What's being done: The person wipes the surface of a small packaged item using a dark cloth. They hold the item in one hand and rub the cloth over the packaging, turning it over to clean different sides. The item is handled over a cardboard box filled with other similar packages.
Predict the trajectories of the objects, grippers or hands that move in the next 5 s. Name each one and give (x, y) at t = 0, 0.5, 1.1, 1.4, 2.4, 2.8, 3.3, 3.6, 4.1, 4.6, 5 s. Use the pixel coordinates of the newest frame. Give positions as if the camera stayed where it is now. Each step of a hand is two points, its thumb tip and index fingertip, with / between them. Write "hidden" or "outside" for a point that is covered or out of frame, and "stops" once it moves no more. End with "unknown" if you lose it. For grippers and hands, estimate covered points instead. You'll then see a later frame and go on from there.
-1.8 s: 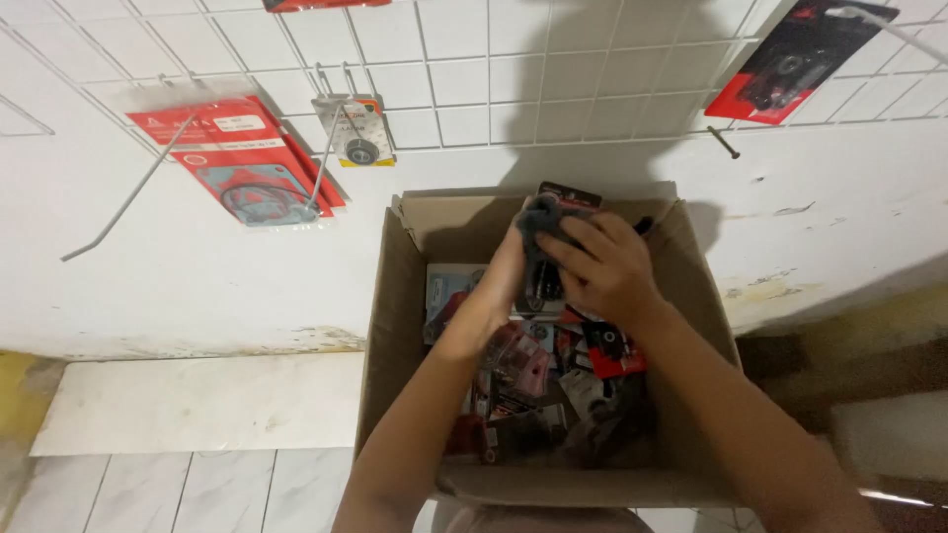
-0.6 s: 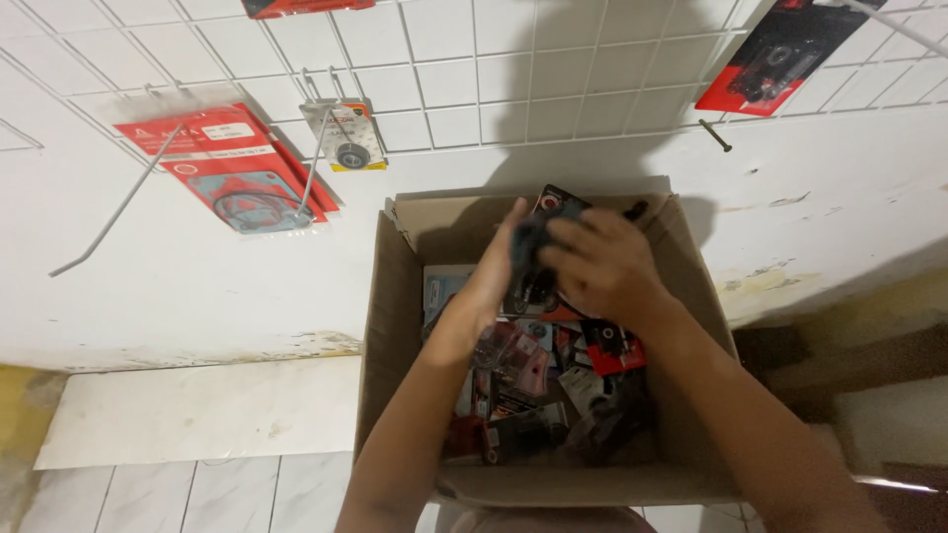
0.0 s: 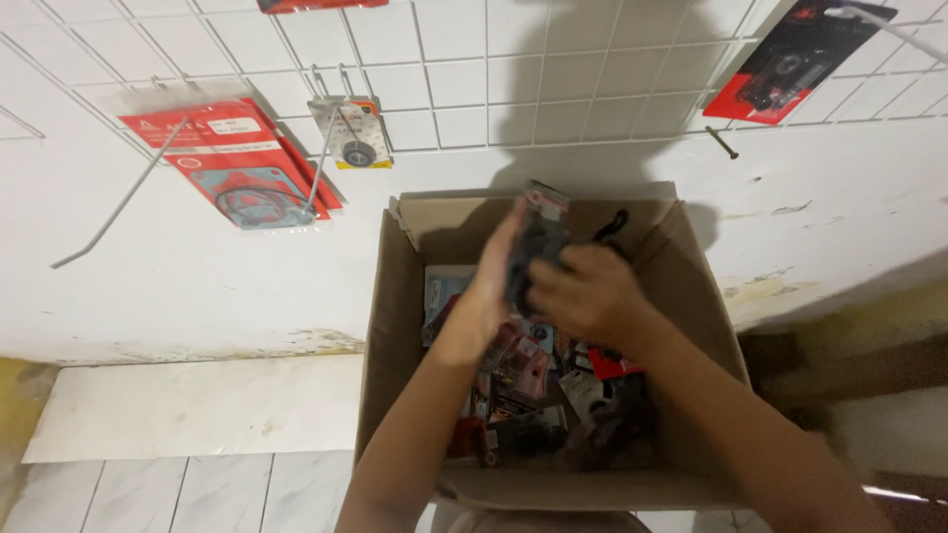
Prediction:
black blister pack with red logo: (536, 249) (522, 231) (525, 236) (557, 265) (553, 266) (542, 250) (526, 239) (519, 228) (542, 244) (551, 259) (544, 262)
dark gray cloth: (527, 275) (512, 289) (558, 250) (547, 244) (554, 236) (529, 279) (518, 295) (521, 287) (568, 238) (545, 242) (547, 233)
left hand: (523, 213)/(561, 223) (475, 189)/(535, 186) (487, 174)/(529, 196) (527, 206)/(556, 221) (542, 207)/(544, 217) (527, 213)/(567, 234) (493, 185)/(542, 200) (465, 184)/(531, 187) (498, 197)/(520, 216) (532, 198)/(550, 216) (522, 213)/(544, 226)
right hand: (543, 284)/(534, 283) (518, 317)/(511, 311) (574, 256)/(564, 252) (564, 261)/(553, 250) (576, 250)/(564, 245) (543, 298)/(528, 298) (526, 315)/(523, 315) (535, 303)/(525, 302) (580, 236)/(572, 234) (563, 259)/(547, 251) (574, 240)/(554, 234)

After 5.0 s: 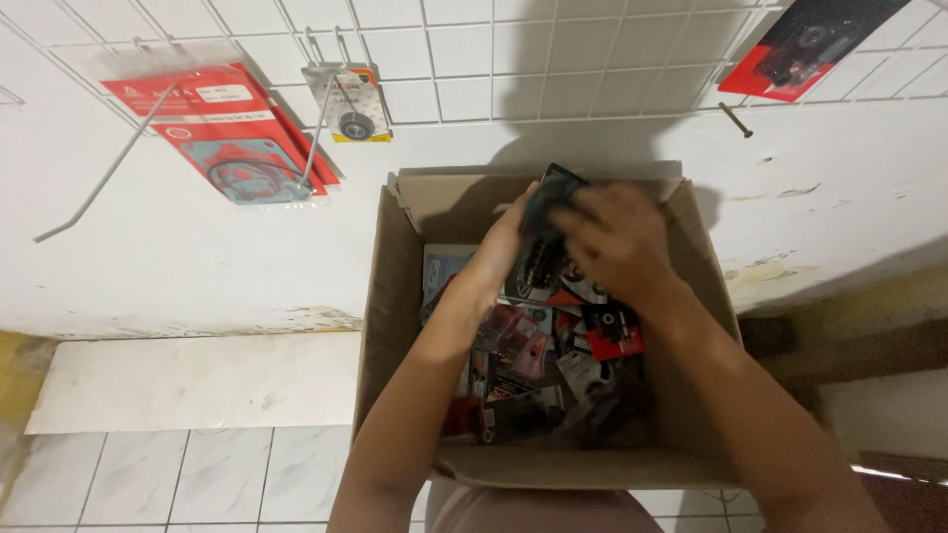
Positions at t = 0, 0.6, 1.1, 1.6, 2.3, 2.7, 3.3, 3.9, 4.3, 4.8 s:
black blister pack with red logo: (545, 240) (545, 243) (489, 199) (509, 201) (548, 229) (530, 215) (559, 240) (543, 222) (546, 219) (558, 240)
dark gray cloth: (550, 210) (548, 221) (545, 238) (550, 223) (549, 211) (536, 219) (559, 204) (579, 189) (591, 173) (565, 197)
left hand: (525, 188)/(546, 202) (525, 185)/(549, 203) (443, 157)/(511, 159) (447, 163)/(491, 164) (525, 163)/(525, 189) (486, 164)/(526, 174) (541, 170)/(556, 190) (517, 167)/(526, 180) (527, 164)/(515, 174) (540, 163)/(548, 184)
right hand: (577, 218)/(557, 211) (563, 226)/(559, 233) (567, 242)/(557, 250) (572, 241)/(541, 220) (577, 218)/(546, 208) (568, 236)/(544, 226) (579, 230)/(557, 207) (601, 213)/(578, 197) (604, 197)/(583, 172) (591, 223)/(565, 200)

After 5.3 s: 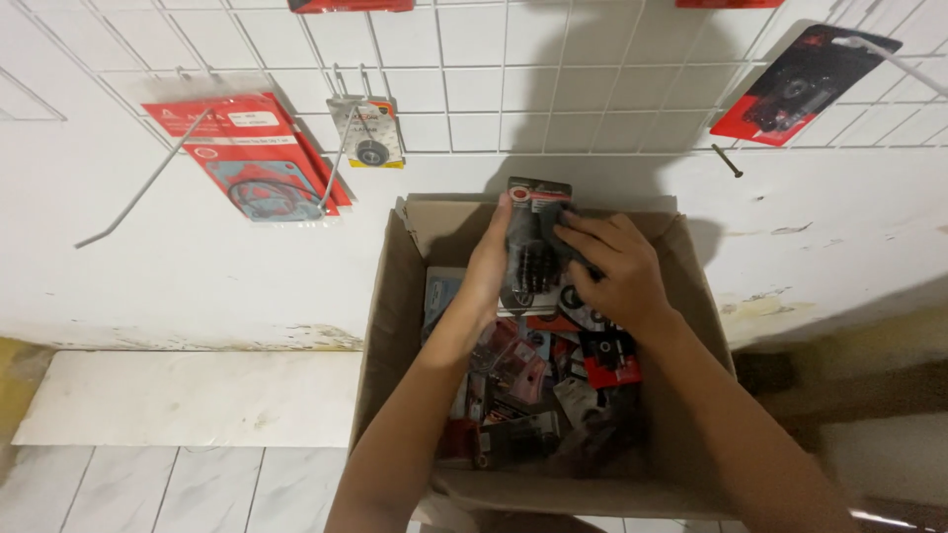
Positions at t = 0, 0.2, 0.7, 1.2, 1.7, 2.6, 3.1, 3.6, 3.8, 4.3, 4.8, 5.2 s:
black blister pack with red logo: (532, 246) (541, 259) (497, 225) (505, 232) (498, 238) (510, 255) (523, 259) (522, 259) (527, 267) (520, 257) (528, 261) (532, 270)
dark gray cloth: (561, 232) (574, 205) (546, 260) (543, 252) (516, 289) (515, 249) (524, 250) (550, 239) (510, 262) (539, 241) (562, 222) (539, 237)
left hand: (500, 193)/(506, 204) (524, 208)/(519, 213) (456, 178)/(507, 184) (447, 197)/(494, 200) (446, 198)/(497, 196) (490, 213)/(538, 206) (495, 208)/(519, 225) (492, 196)/(502, 206) (500, 224)/(529, 235) (486, 193)/(495, 206) (501, 203)/(510, 211) (500, 190)/(522, 205)
right hand: (577, 248)/(554, 228) (592, 231)/(569, 200) (566, 273)/(547, 268) (561, 269)/(547, 263) (529, 300)/(521, 292) (535, 271)/(524, 271) (542, 272)/(523, 259) (569, 250)/(550, 233) (535, 280)/(512, 270) (558, 260)/(541, 247) (583, 239)/(564, 229) (560, 257)/(544, 258)

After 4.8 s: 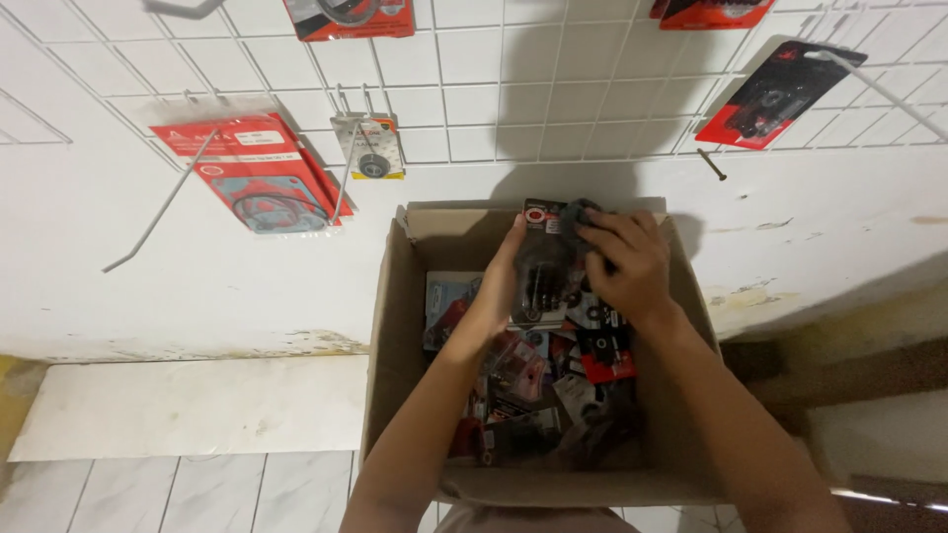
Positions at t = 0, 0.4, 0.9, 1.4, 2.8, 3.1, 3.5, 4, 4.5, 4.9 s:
dark gray cloth: (578, 224) (556, 239) (570, 234) (542, 258) (547, 250) (551, 253) (554, 245) (580, 224) (554, 238) (556, 235)
left hand: (519, 208)/(523, 214) (520, 196)/(536, 208) (545, 198)/(565, 209) (511, 196)/(537, 217) (525, 192)/(543, 218) (532, 200)/(534, 216) (529, 215)/(524, 218) (527, 209)/(521, 209) (537, 199)/(541, 207) (536, 208)/(543, 218)
right hand: (599, 240)/(580, 230) (577, 257)/(561, 259) (591, 240)/(572, 240) (550, 274)/(537, 275) (555, 264)/(537, 265) (559, 262)/(548, 264) (569, 259)/(556, 258) (598, 243)/(580, 231) (561, 256)/(539, 242) (568, 255)/(544, 239)

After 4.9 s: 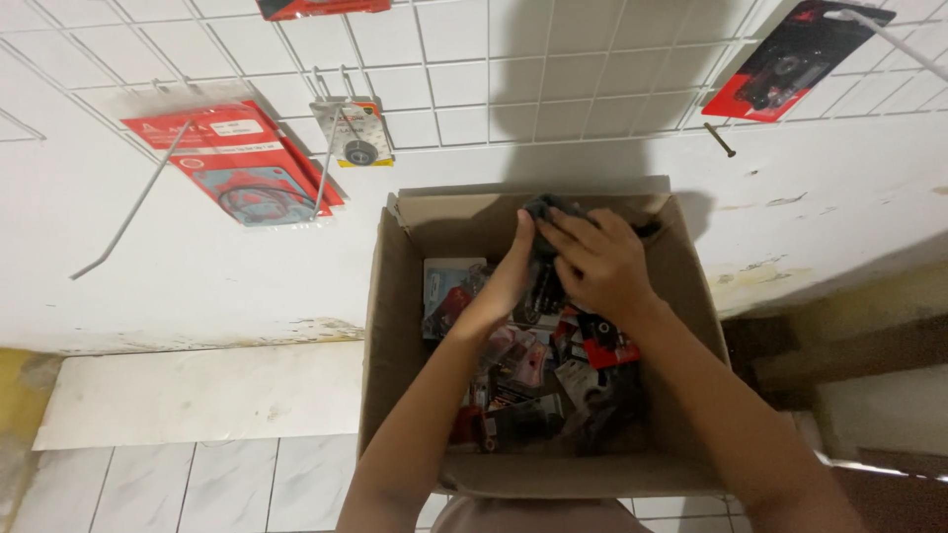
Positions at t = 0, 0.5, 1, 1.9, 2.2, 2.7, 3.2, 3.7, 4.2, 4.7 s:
black blister pack with red logo: (545, 259) (534, 252) (542, 262) (525, 242) (533, 247) (533, 245) (543, 251) (532, 247) (538, 248) (547, 250)
dark gray cloth: (551, 219) (568, 206) (553, 226) (554, 225) (547, 236) (553, 227) (540, 242) (559, 227) (547, 229) (541, 235)
left hand: (528, 192)/(538, 201) (521, 193)/(530, 205) (521, 198)/(531, 212) (503, 196)/(503, 197) (508, 205)/(535, 190) (505, 202)/(538, 172) (521, 187)/(530, 191) (503, 189)/(505, 194) (511, 175)/(511, 184) (520, 185)/(534, 186)
right hand: (564, 239)/(538, 223) (578, 229)/(552, 212) (569, 241)/(542, 228) (577, 236)/(557, 236) (567, 244)/(555, 241) (571, 238)/(553, 232) (555, 251)/(536, 246) (577, 234)/(564, 229) (564, 243)/(552, 233) (552, 250)/(537, 241)

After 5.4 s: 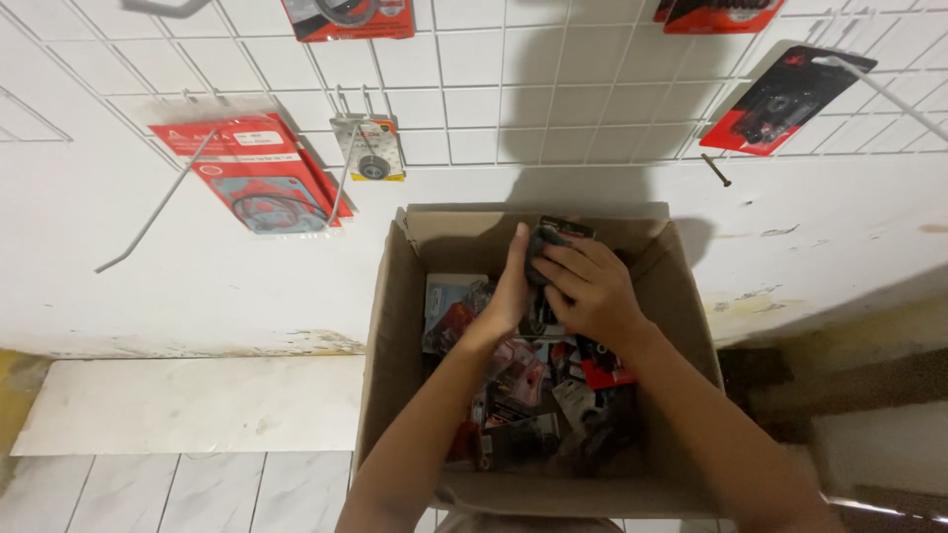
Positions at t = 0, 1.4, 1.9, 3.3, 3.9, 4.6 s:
black blister pack with red logo: (551, 275) (541, 270) (535, 267) (495, 251) (521, 256) (518, 254)
dark gray cloth: (544, 252) (555, 249) (568, 234) (527, 294) (535, 273) (530, 286)
left hand: (524, 213)/(543, 215) (506, 200)/(516, 207) (519, 219)/(522, 219) (478, 215)/(481, 201) (477, 201)/(538, 210) (467, 197)/(544, 211)
right hand: (549, 271)/(531, 259) (568, 265)/(559, 258) (581, 247)/(566, 238) (536, 294)/(524, 294) (556, 276)/(538, 270) (552, 297)/(539, 298)

